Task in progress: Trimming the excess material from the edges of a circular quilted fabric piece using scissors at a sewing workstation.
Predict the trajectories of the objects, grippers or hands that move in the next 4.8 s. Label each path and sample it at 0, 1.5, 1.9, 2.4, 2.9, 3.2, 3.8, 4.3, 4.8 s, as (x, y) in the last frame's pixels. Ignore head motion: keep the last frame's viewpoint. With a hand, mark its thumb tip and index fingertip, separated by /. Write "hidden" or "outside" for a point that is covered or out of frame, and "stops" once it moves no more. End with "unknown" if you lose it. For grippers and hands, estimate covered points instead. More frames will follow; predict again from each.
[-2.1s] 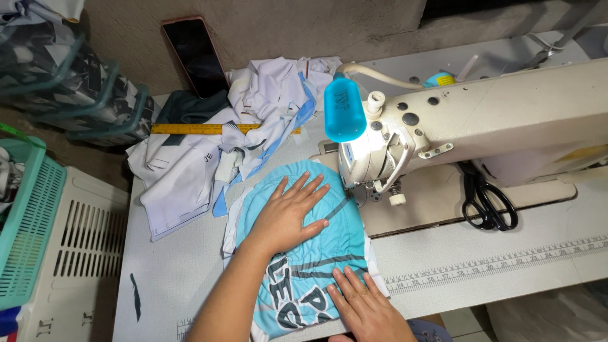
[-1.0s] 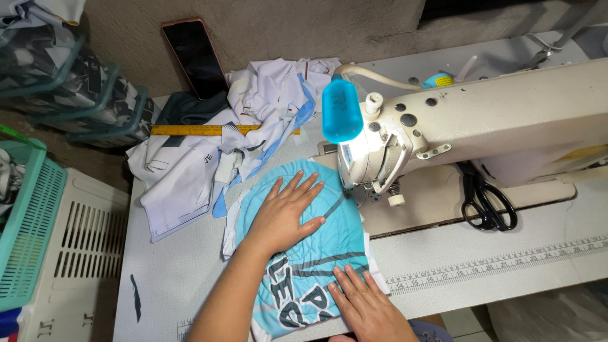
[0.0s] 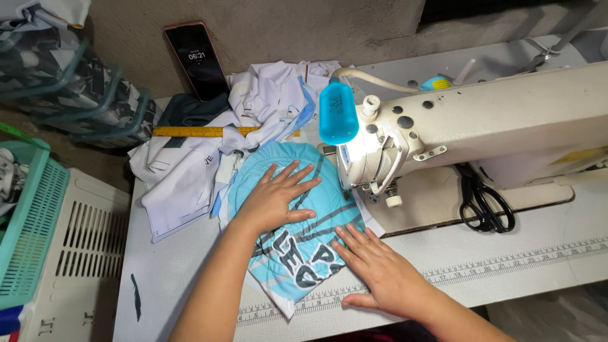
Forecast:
round turquoise quilted fabric piece: (293, 220) (275, 217) (284, 243) (294, 252) (283, 228) (278, 219) (277, 208) (277, 210) (278, 226)
left hand: (314, 216)/(320, 179) (311, 219)/(304, 185) (322, 234)/(301, 199) (338, 231)/(325, 190) (319, 222)/(321, 180) (315, 213)/(319, 173) (315, 200)/(313, 164) (309, 194)/(303, 161) (324, 233)/(327, 196)
right hand: (339, 305)/(333, 243) (328, 307)/(325, 257) (363, 267)/(360, 257) (376, 246)/(373, 240) (364, 239)/(359, 231) (357, 236)/(354, 228) (357, 219)/(358, 218) (365, 204)/(362, 207) (360, 224)/(356, 218)

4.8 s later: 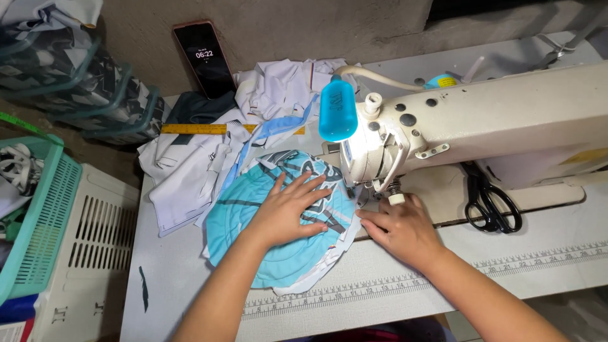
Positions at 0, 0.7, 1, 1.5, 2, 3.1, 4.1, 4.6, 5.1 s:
round turquoise quilted fabric piece: (282, 222) (293, 240) (291, 237) (293, 234) (295, 233) (291, 214) (294, 228) (294, 230) (293, 223)
left hand: (327, 230)/(331, 194) (339, 228)/(336, 187) (341, 223)/(335, 190) (343, 219)/(335, 177) (341, 207)/(327, 170) (333, 198)/(329, 162) (326, 208)/(328, 183) (323, 205)/(319, 180) (318, 199)/(328, 182)
right hand: (363, 222)/(360, 216) (358, 242)/(354, 223) (359, 251)/(358, 232) (359, 256)/(357, 233) (350, 267)/(349, 233) (340, 265)/(344, 225) (353, 255)/(356, 221) (345, 269)/(349, 231) (343, 261)/(349, 223)

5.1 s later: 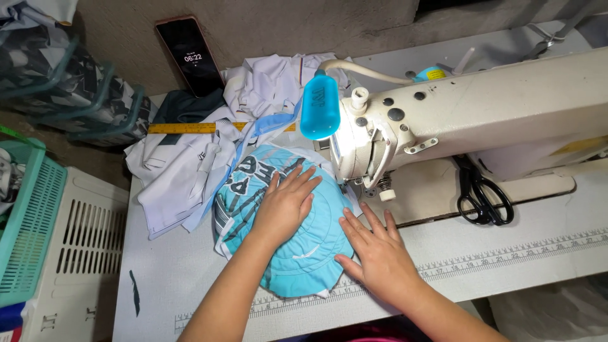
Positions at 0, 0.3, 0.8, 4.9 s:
round turquoise quilted fabric piece: (285, 221) (284, 222) (291, 236) (288, 216)
left hand: (310, 196)/(319, 178) (309, 195)/(316, 175) (311, 210)/(302, 185) (342, 202)/(322, 160)
right hand: (336, 258)/(341, 219) (340, 257)/(347, 218) (341, 257)/(350, 217) (531, 201)/(518, 202)

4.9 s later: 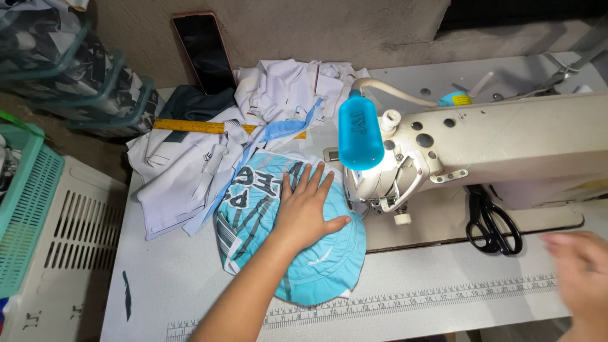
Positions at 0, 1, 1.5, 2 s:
right hand: (542, 235)/(528, 234) (351, 210)/(360, 215) (345, 206)/(367, 215) (347, 211)/(360, 218)

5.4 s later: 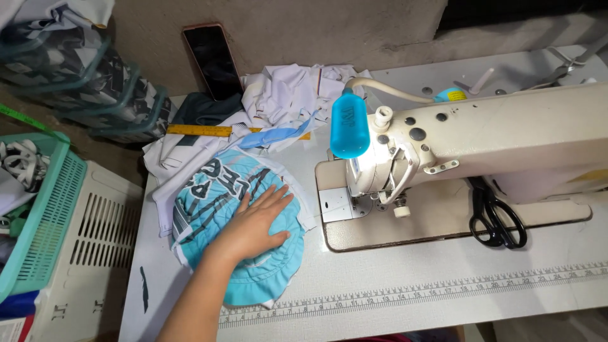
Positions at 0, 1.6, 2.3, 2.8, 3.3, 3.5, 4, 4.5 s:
round turquoise quilted fabric piece: (241, 226) (224, 235) (224, 233) (224, 233) (229, 237) (235, 247) (260, 292) (265, 283)
black-handled scissors: (492, 214) (360, 305) (325, 305) (324, 307) (477, 292) (486, 255) (473, 207) (468, 198)
left hand: (287, 235)/(292, 197) (281, 223)/(276, 229) (280, 218)/(276, 221) (279, 219)/(275, 222) (288, 235)/(283, 210) (312, 266)/(302, 223) (284, 285)/(288, 258) (197, 248)/(178, 225)
right hand: (564, 239)/(559, 233) outside outside outside (497, 335)/(497, 327) (490, 292)/(499, 294) (477, 234)/(491, 226) (473, 224)/(492, 204)

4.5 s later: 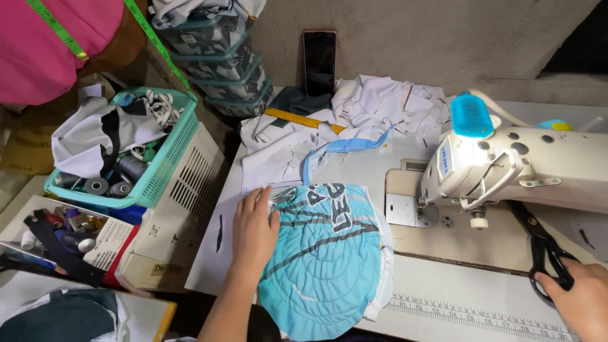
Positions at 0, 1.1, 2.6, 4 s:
round turquoise quilted fabric piece: (323, 256) (342, 245) (357, 275) (367, 264)
black-handled scissors: (540, 241) (554, 254) (544, 239) (445, 255)
left hand: (275, 209)/(265, 186) (358, 173)/(355, 171) (351, 199)/(350, 202) (365, 186)/(365, 189)
right hand: (538, 271)/(566, 258) (397, 252)/(391, 250) (533, 271)/(551, 251) (469, 309)/(477, 281)

